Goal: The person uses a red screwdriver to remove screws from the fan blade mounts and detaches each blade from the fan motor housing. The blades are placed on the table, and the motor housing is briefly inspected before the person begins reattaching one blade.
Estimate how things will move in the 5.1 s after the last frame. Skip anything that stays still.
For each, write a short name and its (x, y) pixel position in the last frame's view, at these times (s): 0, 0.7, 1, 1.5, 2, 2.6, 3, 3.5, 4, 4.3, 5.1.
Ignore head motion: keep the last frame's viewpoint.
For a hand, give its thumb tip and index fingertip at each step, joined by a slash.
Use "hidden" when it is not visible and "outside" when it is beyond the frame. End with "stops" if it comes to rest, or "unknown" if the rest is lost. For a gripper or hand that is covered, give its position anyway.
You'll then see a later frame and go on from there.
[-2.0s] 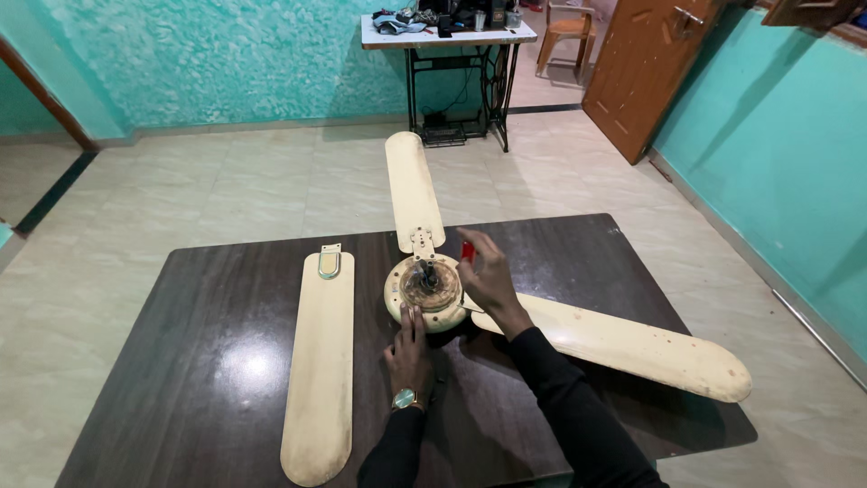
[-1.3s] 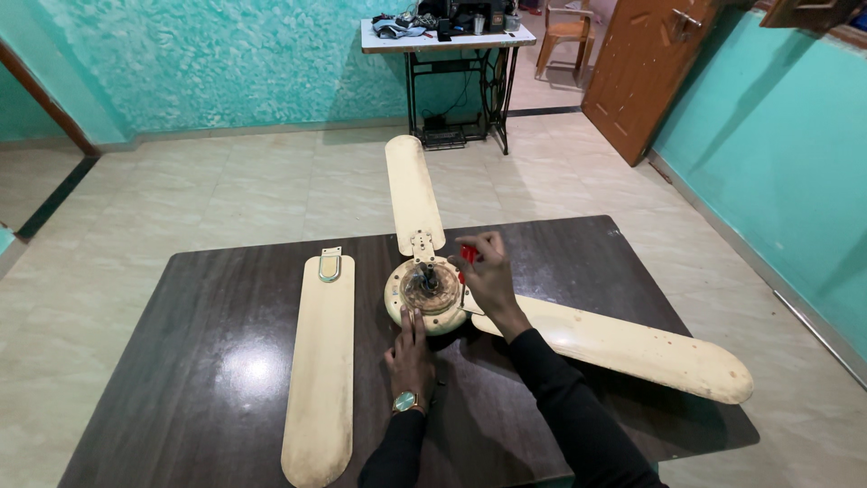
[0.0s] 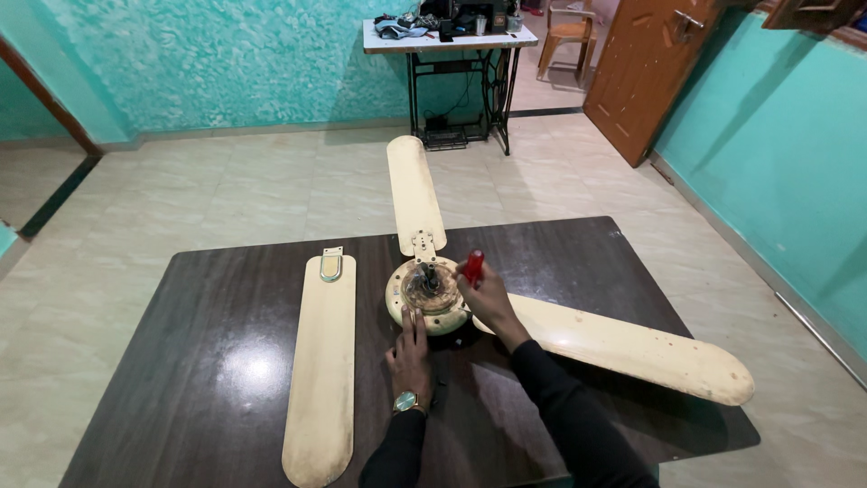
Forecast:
red screwdriver: (471, 275) (470, 298) (468, 299) (465, 299) (442, 333) (485, 392) (485, 392) (486, 394) (486, 394) (482, 393) (506, 265)
small metal screw: hidden (461, 310) (463, 310) hidden hidden (415, 352) (417, 351) (420, 360) (425, 388) hidden hidden
left hand: (416, 353)/(417, 310) (424, 351)/(416, 312) (421, 355)/(416, 312) (428, 340)/(412, 312) (419, 348)/(420, 343) (415, 364)/(410, 351) (415, 360)/(413, 345) (419, 366)/(420, 356) (424, 391)/(423, 382) (427, 386)/(419, 378) (426, 351)/(417, 315)
right hand: (457, 276)/(458, 269) (460, 308)/(472, 295) (463, 308)/(472, 299) (451, 303)/(463, 296) (431, 336)/(440, 332) (477, 404)/(482, 385) (478, 403)/(482, 385) (480, 401)/(484, 387) (480, 405)/(482, 385) (480, 403)/(475, 377) (498, 268)/(530, 239)

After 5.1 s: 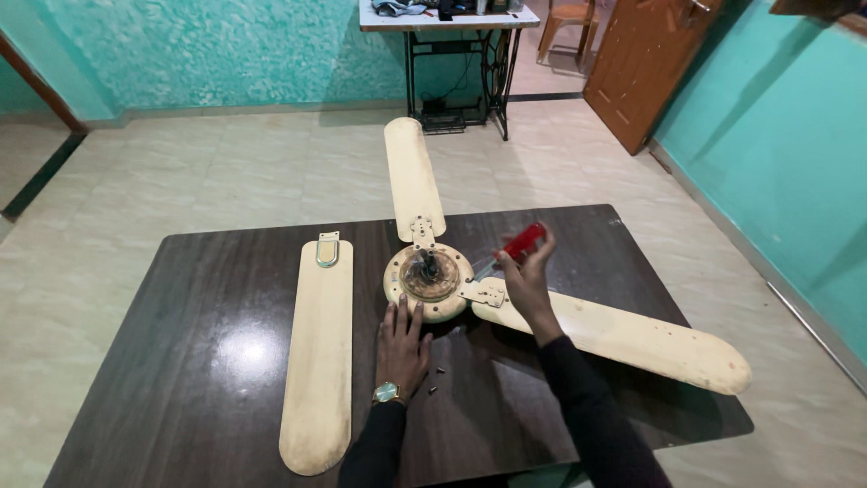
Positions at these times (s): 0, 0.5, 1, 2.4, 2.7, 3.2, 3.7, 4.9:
red screwdriver: (512, 251) (488, 244) (483, 245) stops
right hand: (504, 254)/(537, 224) (482, 246)/(502, 213) (478, 247)/(497, 213) (462, 231)/(472, 219) (466, 231)/(464, 217) (472, 228)/(473, 213) stops

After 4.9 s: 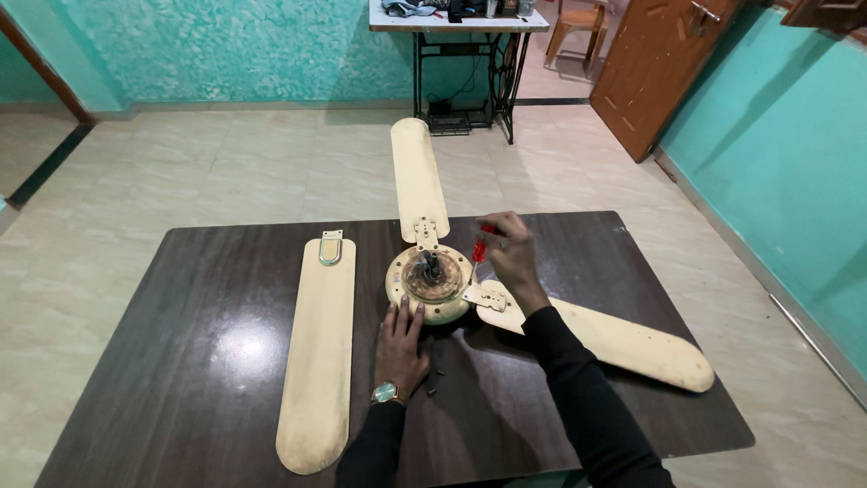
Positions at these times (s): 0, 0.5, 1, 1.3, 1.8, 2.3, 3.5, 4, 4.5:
left hand: (423, 342)/(421, 304) (428, 341)/(421, 302) (469, 253)/(467, 220) (479, 238)/(485, 217) (485, 235)/(489, 219) (486, 234)/(483, 220) (495, 242)/(478, 225) (490, 241)/(479, 231) (488, 238)/(481, 227)
right hand: (479, 234)/(478, 219) (482, 236)/(480, 217) (480, 246)/(487, 221) (501, 307)/(503, 305) (547, 331)/(539, 326) stops

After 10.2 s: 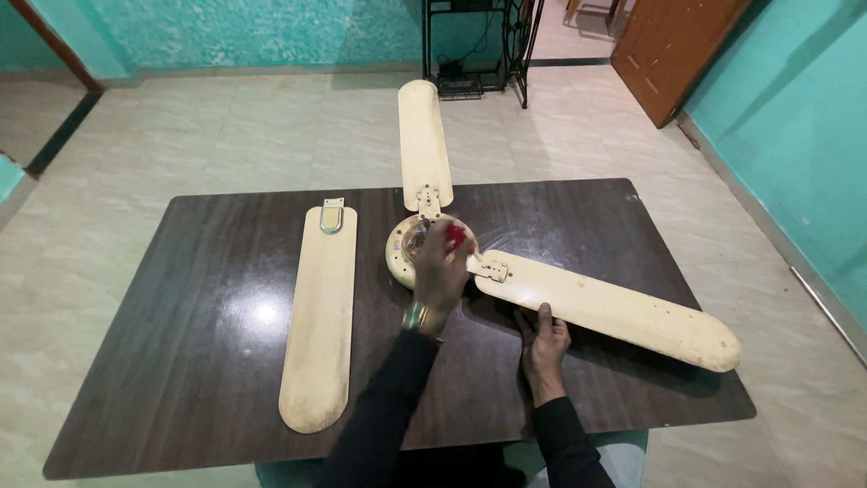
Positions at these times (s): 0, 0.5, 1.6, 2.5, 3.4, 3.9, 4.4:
red screwdriver: (458, 239) (411, 328) stops
cream fan blade: (604, 308) (603, 308) (603, 304) (606, 307) (470, 311) (463, 304) (454, 314)
left hand: (471, 241)/(452, 218) (398, 329)/(376, 325) (477, 249)/(470, 247) (416, 358)/(422, 341) (345, 348)/(355, 333) (339, 341)/(349, 327) (335, 319)/(339, 312)
right hand: (546, 305)/(538, 300) (547, 306)/(540, 302) (546, 305)/(540, 300) (545, 307)/(540, 297) (541, 332)/(542, 316) (559, 329)/(562, 313) (534, 313)/(524, 299)

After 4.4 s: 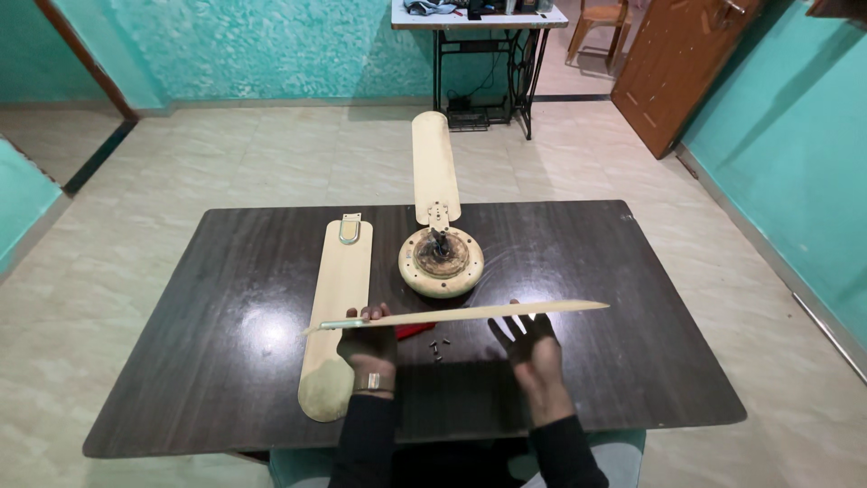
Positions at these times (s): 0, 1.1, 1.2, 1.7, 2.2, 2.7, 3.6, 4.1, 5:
cream fan blade: (461, 314) (462, 310) (464, 311) (438, 316) (371, 333) (343, 319) (294, 301) (288, 312) (299, 312)
left hand: (349, 319)/(353, 312) (361, 344)/(370, 341) (363, 341)/(371, 341) (330, 317)/(343, 309) (335, 321)/(340, 308) (327, 373)/(325, 361) (262, 348)/(257, 338) (254, 356)/(250, 349) (278, 358)/(261, 346)
right hand: (534, 314)/(526, 302) (516, 333)/(511, 312) (516, 334)/(512, 313) (571, 329)/(561, 317) (448, 422)/(441, 395) (370, 419)/(372, 396) (345, 406)/(336, 375) (348, 411)/(351, 385) (347, 417)/(355, 367)

